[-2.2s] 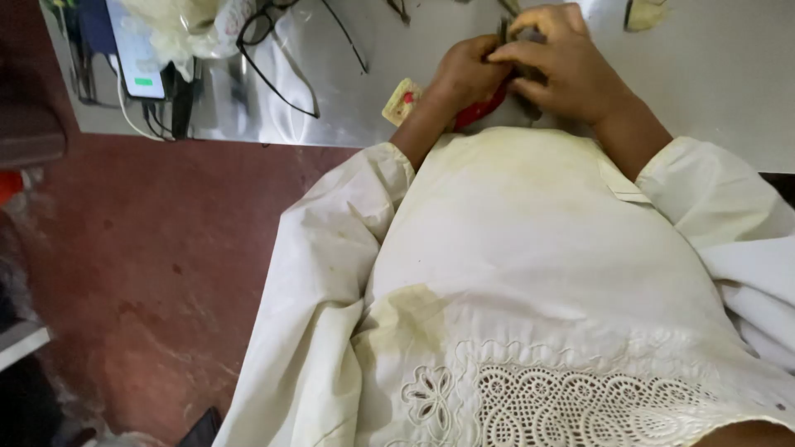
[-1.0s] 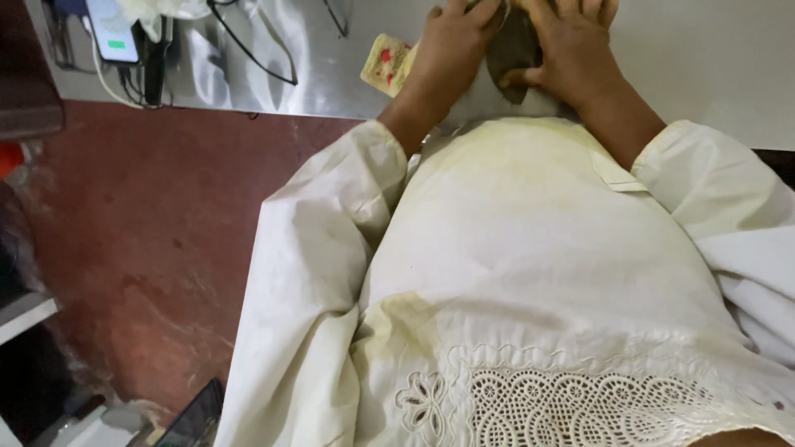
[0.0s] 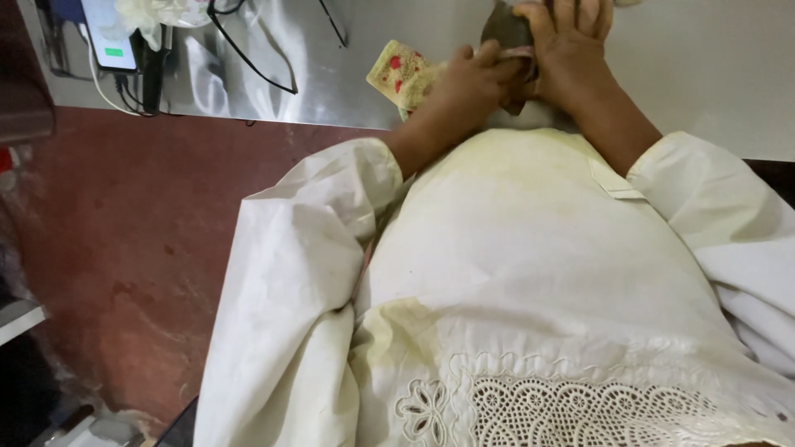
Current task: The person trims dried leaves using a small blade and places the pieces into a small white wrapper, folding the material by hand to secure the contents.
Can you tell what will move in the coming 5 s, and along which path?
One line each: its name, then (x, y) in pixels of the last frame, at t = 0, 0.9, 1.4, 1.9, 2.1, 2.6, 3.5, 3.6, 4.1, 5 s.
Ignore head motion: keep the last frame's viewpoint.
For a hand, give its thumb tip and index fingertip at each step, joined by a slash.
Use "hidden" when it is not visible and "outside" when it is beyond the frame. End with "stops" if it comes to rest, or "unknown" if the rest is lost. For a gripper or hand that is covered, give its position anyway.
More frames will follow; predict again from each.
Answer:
yellow cloth with red pattern: (407, 77) (461, 45) (391, 93) (380, 100) (384, 91) (353, 97) (385, 93) (383, 98) (404, 95) (399, 90)
broad dried leaf: (509, 35) (504, 47) (502, 47) (502, 46) (515, 40) (499, 54) (501, 55) (504, 61) (497, 49) (505, 54)
left hand: (504, 94)/(526, 69) (449, 83)/(476, 60) (470, 91)/(485, 67) (464, 84)/(474, 65) (474, 69)/(498, 41) (414, 74)/(443, 38) (470, 77)/(499, 46) (456, 72)/(490, 35) (492, 107)/(522, 72) (500, 101)/(515, 85)
right hand: (511, 96)/(519, 10) (491, 112)/(500, 43) (510, 123)/(495, 73) (513, 116)/(496, 68) (511, 113)/(503, 74) (526, 53)/(525, 46) (520, 83)/(534, 66) (521, 86)/(534, 69) (533, 89)/(538, 68) (523, 91)/(514, 45)

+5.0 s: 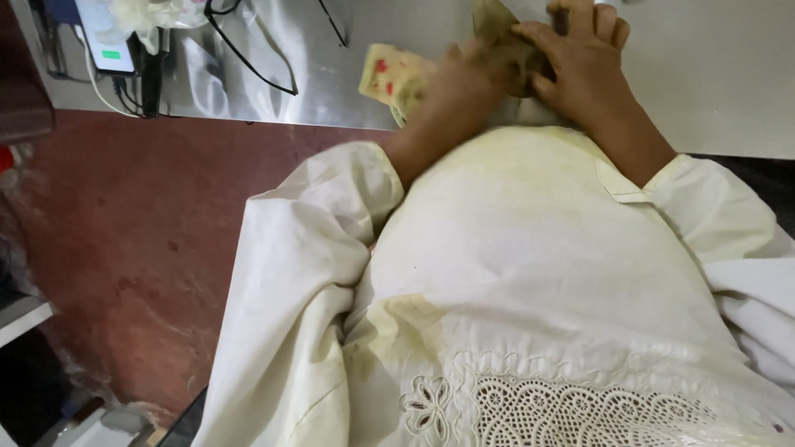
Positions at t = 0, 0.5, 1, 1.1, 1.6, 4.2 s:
yellow cloth with red pattern: (399, 79) (384, 78) (416, 92) (428, 79) (401, 97) (373, 80)
broad dried leaf: (507, 40) (507, 49) (489, 44) (498, 51) (499, 34) (497, 39)
left hand: (502, 89)/(517, 73) (472, 59)/(502, 38) (450, 14)/(449, 18) (463, 17)/(458, 28) (487, 86)/(517, 53) (488, 14)/(465, 23)
right hand: (526, 79)/(517, 30) (525, 80)/(521, 28) (515, 81)/(499, 66) (502, 92)/(496, 65) (525, 82)/(520, 67) (532, 86)/(502, 55)

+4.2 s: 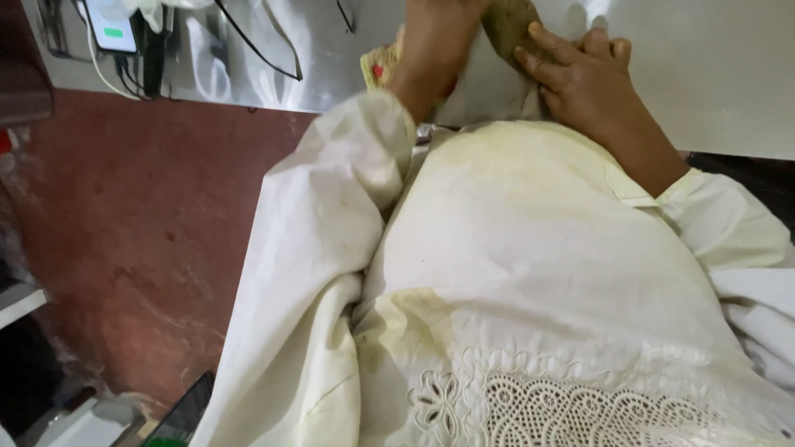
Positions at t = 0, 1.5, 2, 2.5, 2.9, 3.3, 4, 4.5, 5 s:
yellow cloth with red pattern: (383, 67) (465, 111) (473, 96) (471, 88) (466, 99) (408, 84) (410, 90) (403, 82) (412, 69)
long curled dried leaf: hidden outside outside outside outside (546, 4) (538, 39) (529, 29) (530, 33)
left hand: (504, 2)/(480, 11) (503, 76)/(501, 82) (494, 76)/(507, 67) (497, 67)/(507, 66) (491, 69)/(502, 68) (505, 47)/(522, 26) (494, 89)/(524, 58) (499, 80)/(521, 58) (498, 43)/(522, 11)
right hand: (544, 80)/(515, 46) (534, 72)/(542, 2) unknown

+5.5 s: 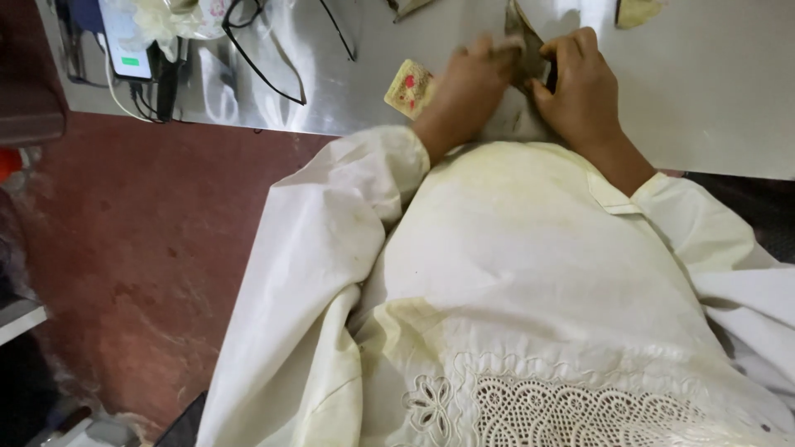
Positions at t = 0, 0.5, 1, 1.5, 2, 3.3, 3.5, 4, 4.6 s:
yellow cloth with red pattern: (412, 89) (412, 90) (421, 85) (418, 73) (431, 92) (432, 84) (434, 81) (422, 75) (439, 62)
long curled dried leaf: (527, 50) (531, 60) (540, 47) (548, 76) (548, 76) (547, 55) (549, 52) (537, 24) outside
left hand: (500, 81)/(512, 64) (508, 69)/(527, 51) (526, 70)/(550, 50) (510, 23)/outside (522, 93)/(525, 110) (522, 70)/(533, 74) (530, 62)/(539, 64) (534, 62)/(544, 62) (549, 18)/(550, 14)
right hand: (532, 86)/(548, 54) (539, 92)/(551, 59) (553, 89)/(559, 61) (544, 102)/(574, 79) (561, 100)/(550, 94) (575, 109)/(562, 87) (575, 115)/(555, 90) (573, 97)/(554, 86) (563, 39)/(573, 22)

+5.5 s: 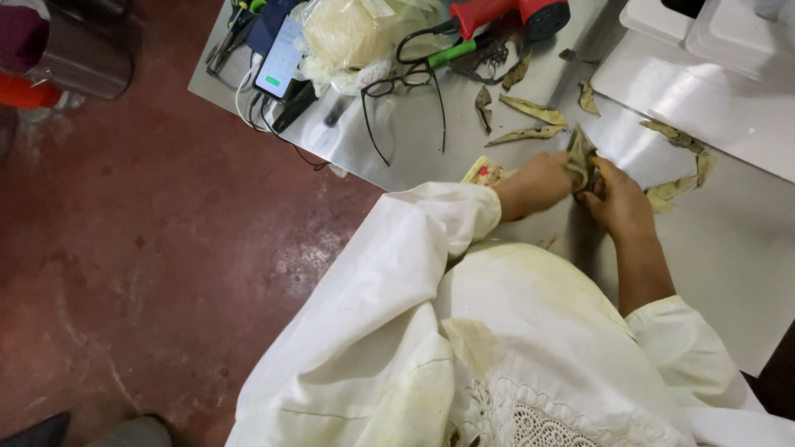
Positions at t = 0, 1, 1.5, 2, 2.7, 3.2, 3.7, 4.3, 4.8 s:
yellow cloth with red pattern: (487, 174) (489, 168) (511, 195) (510, 194) (481, 170) (479, 163) stops
long curled dried leaf: (583, 164) (584, 163) (579, 165) (577, 174) (572, 175) (591, 167) (603, 162) (583, 168) (578, 162)
left hand: (573, 181)/(573, 182) (566, 185)/(570, 187) (575, 157)/(581, 152) (546, 152)/(587, 136) (535, 188)/(557, 197) (526, 171)/(560, 168) (534, 168)/(572, 148) (539, 174)/(572, 178) (554, 191)/(578, 180)
right hand: (584, 198)/(589, 160) (589, 197)/(609, 154) (575, 202)/(605, 155) (568, 205)/(598, 163) (575, 206)/(588, 159) (606, 188)/(607, 190) (624, 174)/(619, 179) (590, 192)/(583, 186) (572, 200)/(562, 191)

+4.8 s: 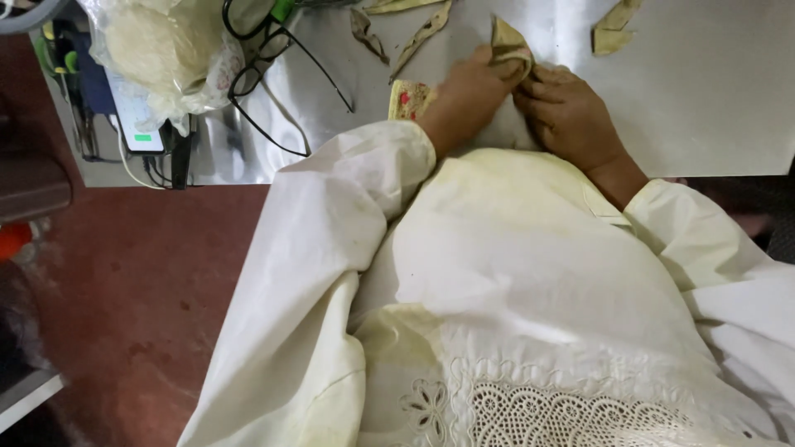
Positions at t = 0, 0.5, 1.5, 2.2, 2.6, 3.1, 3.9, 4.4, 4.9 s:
yellow cloth with red pattern: (412, 101) (451, 118) (408, 115) (400, 110) (402, 111) (403, 112) (402, 112) (412, 110) (414, 111)
long curled dried leaf: (512, 47) (513, 58) (505, 60) (516, 61) (519, 76) (518, 73) (525, 72) (523, 74) (517, 80)
left hand: (504, 92)/(524, 65) (471, 52)/outside (485, 109)/(525, 80) (487, 76)/(498, 65) (472, 68)/(499, 39) (471, 75)/(500, 37) (481, 74)/(505, 42) (503, 100)/(530, 77) (508, 105)/(529, 91)
right hand: (525, 99)/(509, 95) (530, 107)/(515, 101) (534, 107)/(525, 70) (539, 110)/(531, 72) (540, 73)/(539, 60) (514, 65)/(526, 43) (540, 80)/(558, 46) (539, 61)/(538, 45) (512, 65)/(522, 42)

